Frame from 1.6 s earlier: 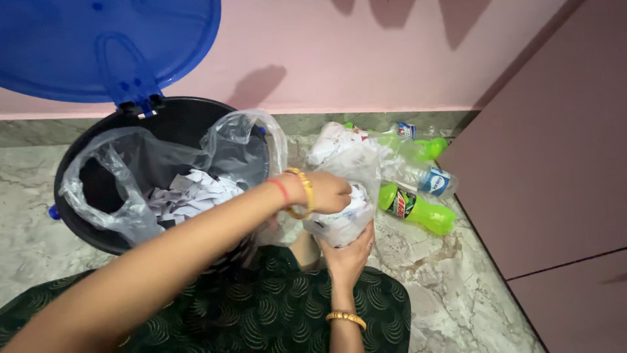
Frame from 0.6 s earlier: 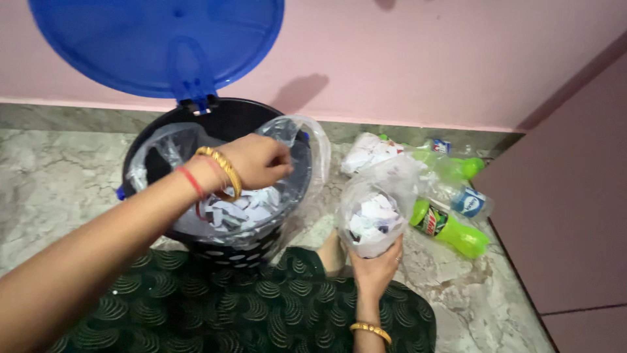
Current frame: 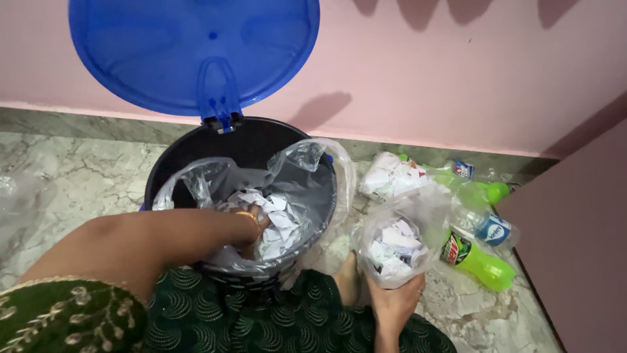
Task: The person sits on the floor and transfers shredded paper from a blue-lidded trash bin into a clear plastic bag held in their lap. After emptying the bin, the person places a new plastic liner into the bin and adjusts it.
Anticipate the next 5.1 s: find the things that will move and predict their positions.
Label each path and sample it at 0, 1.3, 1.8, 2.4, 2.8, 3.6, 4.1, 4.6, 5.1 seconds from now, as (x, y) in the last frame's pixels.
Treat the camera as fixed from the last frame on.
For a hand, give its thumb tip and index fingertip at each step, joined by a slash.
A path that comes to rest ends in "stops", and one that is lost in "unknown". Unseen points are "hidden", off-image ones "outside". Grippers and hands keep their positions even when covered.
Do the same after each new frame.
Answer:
handful of shredded white paper: (269, 218) (274, 206) (282, 183) (264, 164) (316, 169) (418, 211) (419, 235) hidden hidden
left hand: (249, 263)/(271, 214) (272, 207)/(275, 196) (278, 188)/(272, 174) (275, 171)/(272, 162) (346, 178)/(351, 165) (410, 217)/(417, 190) (401, 242)/(404, 223) (406, 259)/(414, 223) (402, 258)/(405, 255)

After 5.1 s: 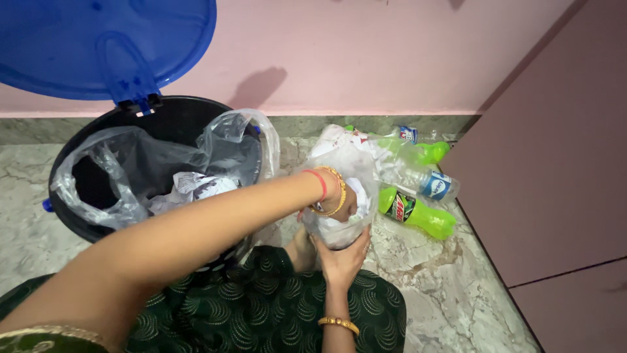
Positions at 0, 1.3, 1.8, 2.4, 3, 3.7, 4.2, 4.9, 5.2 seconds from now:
clear plastic bag of paper scraps: (343, 204) (344, 206) (344, 206) (342, 204) (331, 208) (326, 217) (334, 215) (326, 221) (326, 231)
left hand: (340, 220)/(346, 218) (355, 215)/(353, 214) (329, 226)/(357, 219) (316, 225)/(341, 208) (320, 217)/(327, 209) (333, 239)/(342, 209) (337, 242)/(354, 221) (350, 227)/(352, 221) (345, 218)/(354, 215)
right hand: (315, 235)/(368, 222) (314, 241)/(365, 222) (313, 237)/(365, 224) (312, 239)/(364, 223) (309, 242)/(360, 222) (309, 259)/(353, 222) (335, 247)/(352, 234) (361, 232)/(355, 220) (330, 242)/(375, 216)

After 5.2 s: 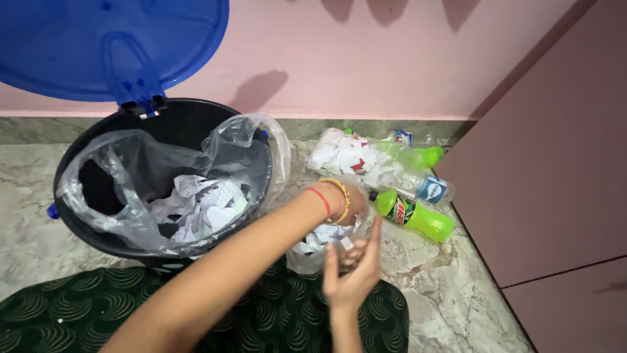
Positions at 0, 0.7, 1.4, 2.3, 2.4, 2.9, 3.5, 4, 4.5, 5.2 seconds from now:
clear plastic bag of paper scraps: (328, 233) (337, 221) (329, 220) (328, 221) (328, 221) (329, 220) (328, 220) (331, 223) (334, 222) (337, 224)
handful of shredded white paper: hidden hidden (226, 203) (231, 211) (229, 210) (204, 187) (191, 169) (204, 153) (191, 141) (203, 133)
left hand: (346, 221)/(354, 218) (323, 227)/(318, 207) (212, 232)/(226, 178) (206, 223)/(216, 207) (205, 220)/(213, 209) (198, 199)/(191, 182) (192, 175)/(190, 156) (201, 158)/(199, 140) (198, 151)/(187, 127) (237, 139)/(228, 129)
right hand: (334, 245)/(379, 220) (353, 241)/(364, 222) (343, 250)/(337, 237) (342, 253)/(347, 232) (341, 251)/(346, 231) (341, 252)/(342, 241) (341, 251)/(335, 246) (347, 251)/(336, 247) (350, 252)/(338, 248) (352, 256)/(358, 233)

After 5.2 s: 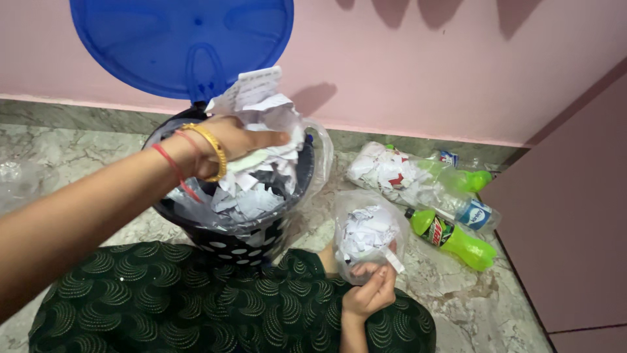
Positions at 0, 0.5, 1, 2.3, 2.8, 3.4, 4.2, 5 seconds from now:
clear plastic bag of paper scraps: (369, 235) (373, 245) (378, 236) (399, 235) (395, 234) (394, 232) (396, 234) (396, 243)
handful of shredded white paper: (257, 135) (348, 190) (385, 235) hidden hidden hidden hidden hidden
torn white paper scrap: hidden (286, 256) (286, 256) (286, 256) (286, 256) (330, 222) (356, 216) hidden
left hand: (285, 142)/(278, 134) (370, 200)/(342, 206) (371, 249)/(379, 239) (380, 221)/(378, 212) (288, 258)/(288, 255) (309, 248)/(320, 235) (334, 237)/(336, 223) (328, 169)/(319, 166)
right hand: (382, 269)/(390, 246) (388, 271)/(395, 249) (387, 267)/(376, 264) (417, 273)/(398, 268) (416, 275)/(400, 269) (416, 274)/(399, 271) (422, 277)/(399, 275) (417, 287)/(405, 279)

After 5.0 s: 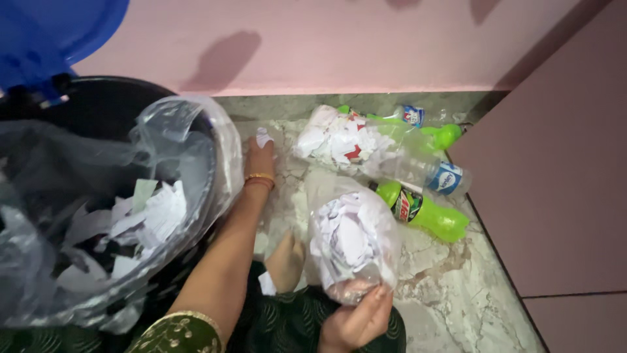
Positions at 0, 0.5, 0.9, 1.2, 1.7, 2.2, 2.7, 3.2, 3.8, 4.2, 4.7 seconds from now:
clear plastic bag of paper scraps: (351, 238) (350, 234) (342, 227) (343, 226) (346, 230) (343, 227) (348, 237) (347, 225) (382, 235) (362, 214) (357, 203)
torn white paper scrap: hidden hidden (268, 229) (255, 285) outside hidden hidden hidden hidden hidden hidden
small white paper scrap: (267, 283) (267, 283) (267, 283) (262, 279) (314, 271) hidden hidden hidden hidden hidden hidden
left hand: (270, 143)/(260, 140) (269, 175)/(270, 172) (281, 227)/(278, 212) (264, 286)/(274, 267) (329, 245)/(326, 228) (369, 226)/(357, 209) (336, 251)/(357, 206) (373, 217)/(363, 210) (339, 284)/(349, 253) (338, 249)/(331, 244) (345, 238)/(350, 225)
right hand: (379, 292)/(365, 281) (377, 286)/(364, 277) (370, 279)/(358, 272) (371, 279)/(363, 265) (369, 278)/(351, 273) (362, 283)/(342, 276) (374, 284)/(354, 282) (367, 283)/(344, 280) (399, 313)/(425, 262) (314, 258)/(404, 236) (309, 255)/(374, 230)

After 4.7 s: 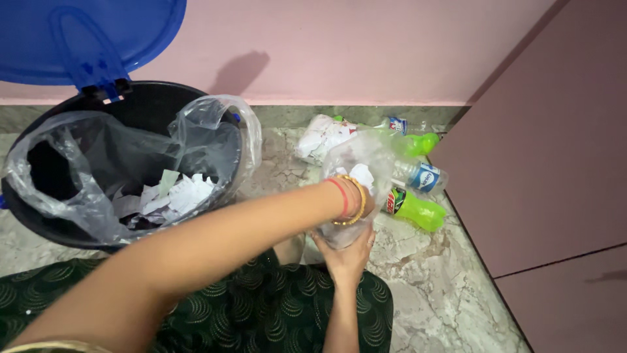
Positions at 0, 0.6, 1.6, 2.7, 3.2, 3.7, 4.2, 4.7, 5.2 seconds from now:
clear plastic bag of paper scraps: (353, 191) (346, 195) (345, 196) (345, 198) (344, 194) (346, 196) (342, 199) (350, 201) (350, 203)
left hand: (344, 222)/(347, 211) (352, 211)/(354, 187) (334, 212)/(340, 198) (338, 214)/(343, 198) (346, 236)/(342, 214) (332, 235)/(325, 204) (295, 183)/(291, 169) (192, 203)/(198, 183) (193, 251)/(230, 195)
right hand: (313, 234)/(367, 214) (315, 231)/(368, 211) (313, 231)/(370, 214) (312, 232)/(369, 212) (312, 239)/(367, 214) (307, 232)/(363, 213) (311, 236)/(354, 220) stops

